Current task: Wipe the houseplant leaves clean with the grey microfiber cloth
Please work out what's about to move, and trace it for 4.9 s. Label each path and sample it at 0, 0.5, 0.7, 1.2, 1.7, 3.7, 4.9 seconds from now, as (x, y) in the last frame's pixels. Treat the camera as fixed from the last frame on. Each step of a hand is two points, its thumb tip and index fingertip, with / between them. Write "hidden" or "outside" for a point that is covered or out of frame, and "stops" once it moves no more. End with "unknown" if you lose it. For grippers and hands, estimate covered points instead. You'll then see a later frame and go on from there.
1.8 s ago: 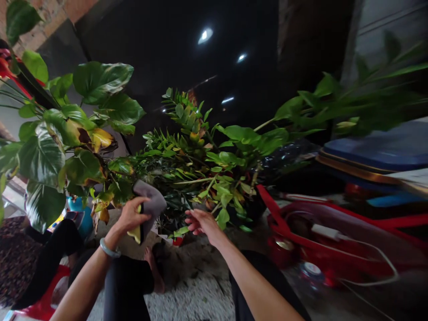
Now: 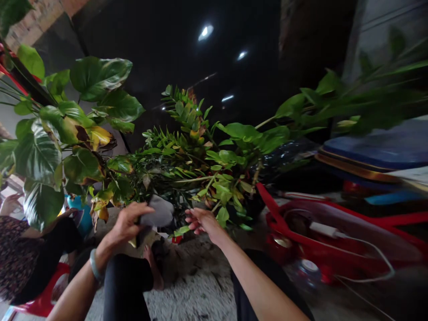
grey and yellow microfiber cloth: (153, 217) (142, 231) (126, 188) (148, 209) (189, 232) hidden hidden
left hand: (146, 223)/(153, 211) (138, 233)/(144, 219) (128, 198)/(126, 187) (145, 209)/(146, 191) (179, 237)/(195, 227) unknown
right hand: (189, 210)/(186, 214) (188, 211)/(184, 214) (185, 208)/(183, 213) (199, 223)/(196, 228) (252, 290)/(247, 294) unknown

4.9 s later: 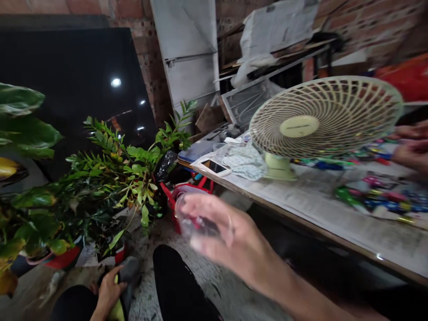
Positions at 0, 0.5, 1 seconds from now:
right hand: (190, 238)/(184, 204) (231, 175)/(242, 169) (160, 263)/(158, 251)

